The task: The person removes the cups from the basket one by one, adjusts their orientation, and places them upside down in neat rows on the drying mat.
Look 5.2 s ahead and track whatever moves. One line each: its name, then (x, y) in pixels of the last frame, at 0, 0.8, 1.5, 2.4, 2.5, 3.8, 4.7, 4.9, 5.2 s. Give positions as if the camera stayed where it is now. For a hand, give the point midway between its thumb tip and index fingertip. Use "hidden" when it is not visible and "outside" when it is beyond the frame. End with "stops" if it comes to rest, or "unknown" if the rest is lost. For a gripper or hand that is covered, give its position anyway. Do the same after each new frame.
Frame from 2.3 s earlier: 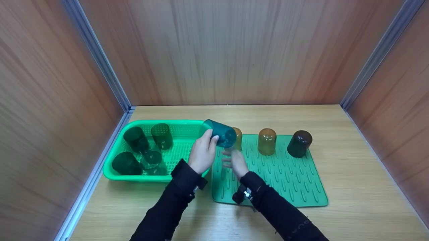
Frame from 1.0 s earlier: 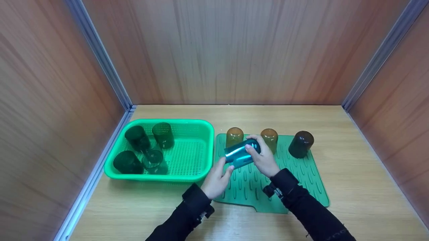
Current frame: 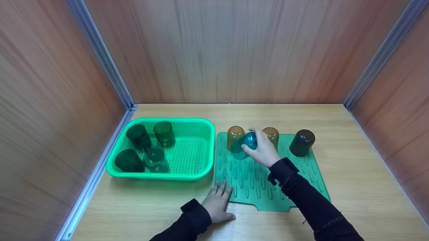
blue translucent cup: (244, 145) (233, 157) stops
clear smoky-pink cup: (157, 160) (157, 160) (157, 160) (157, 160) (157, 160) hidden (161, 163) (165, 162) (174, 158)
right hand: (243, 137) (224, 152) (223, 152) (223, 146) (223, 145) (207, 158) (205, 160) stops

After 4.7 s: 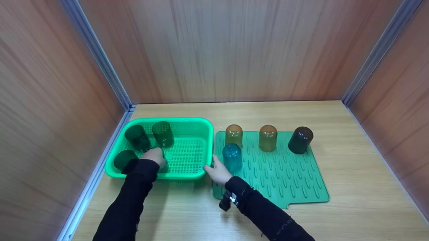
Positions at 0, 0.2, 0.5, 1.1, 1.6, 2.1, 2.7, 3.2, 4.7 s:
clear smoky-pink cup: (160, 163) (163, 162) (173, 158) (191, 147) (195, 149) (216, 152) (232, 158) (260, 149) (269, 159)
left hand: (159, 161) (163, 160) (173, 153) (186, 148) (190, 149) (209, 154) (223, 165) (228, 189) (232, 202)
right hand: (204, 159) (203, 160) (202, 160) (202, 162) (210, 145) (218, 140) (231, 147) (257, 139) (257, 153)

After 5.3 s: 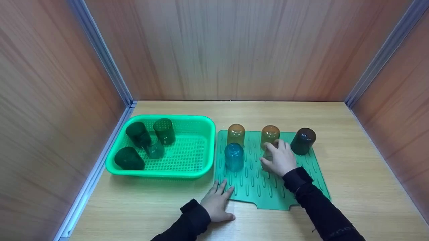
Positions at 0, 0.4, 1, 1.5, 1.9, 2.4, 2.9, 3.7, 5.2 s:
clear pink cup: (154, 147) (154, 147) (154, 147) (154, 147) hidden hidden hidden (163, 151) (217, 145)
left hand: (232, 202) (232, 199) (228, 180) (199, 149) (179, 137) (168, 137) (162, 138) (161, 144) (206, 144)
right hand: (259, 152) (260, 148) (251, 141) (229, 147) (210, 151) (206, 154) (204, 155) (203, 158) (224, 131)

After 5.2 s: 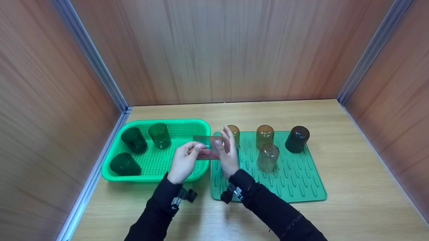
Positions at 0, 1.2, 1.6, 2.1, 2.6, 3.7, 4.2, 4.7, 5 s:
clear pink cup: (211, 147) (267, 149) (284, 142) (298, 141) (299, 159) stops
left hand: (201, 146) (227, 182) (226, 191) (225, 195) (226, 195) (226, 195) (225, 195) (225, 196) (220, 189)
right hand: (218, 133) (264, 139) (282, 133) (294, 134) (291, 149) (288, 148) (278, 137) (247, 145) (234, 156)

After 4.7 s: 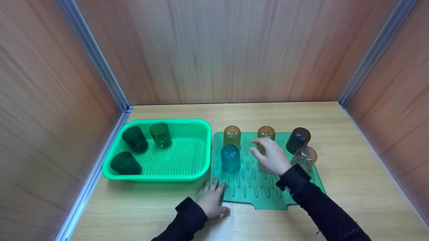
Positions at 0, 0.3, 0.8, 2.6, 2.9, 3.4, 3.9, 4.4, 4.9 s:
dark translucent cup: (126, 163) (126, 163) (126, 163) hidden (142, 161) (173, 142) (198, 145) (221, 156) (240, 155)
left hand: (225, 196) (220, 189) (181, 158) unknown
right hand: (248, 146) (235, 156) (218, 160) (203, 157) (202, 158) (203, 161) (213, 148) (225, 144) (242, 143)

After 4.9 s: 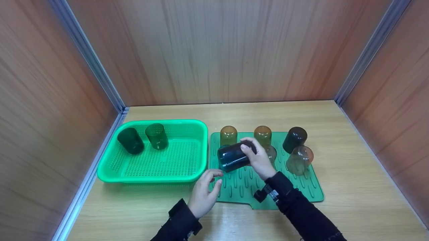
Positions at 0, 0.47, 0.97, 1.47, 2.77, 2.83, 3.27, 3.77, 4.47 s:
dark translucent cup: (237, 155) (236, 159) (230, 172) (224, 181) (223, 181) stops
left hand: (221, 179) (216, 195) (216, 199) unknown
right hand: (238, 144) (233, 147) (221, 164) (214, 174) (209, 173) (210, 172) (206, 153) (200, 144) (200, 154)

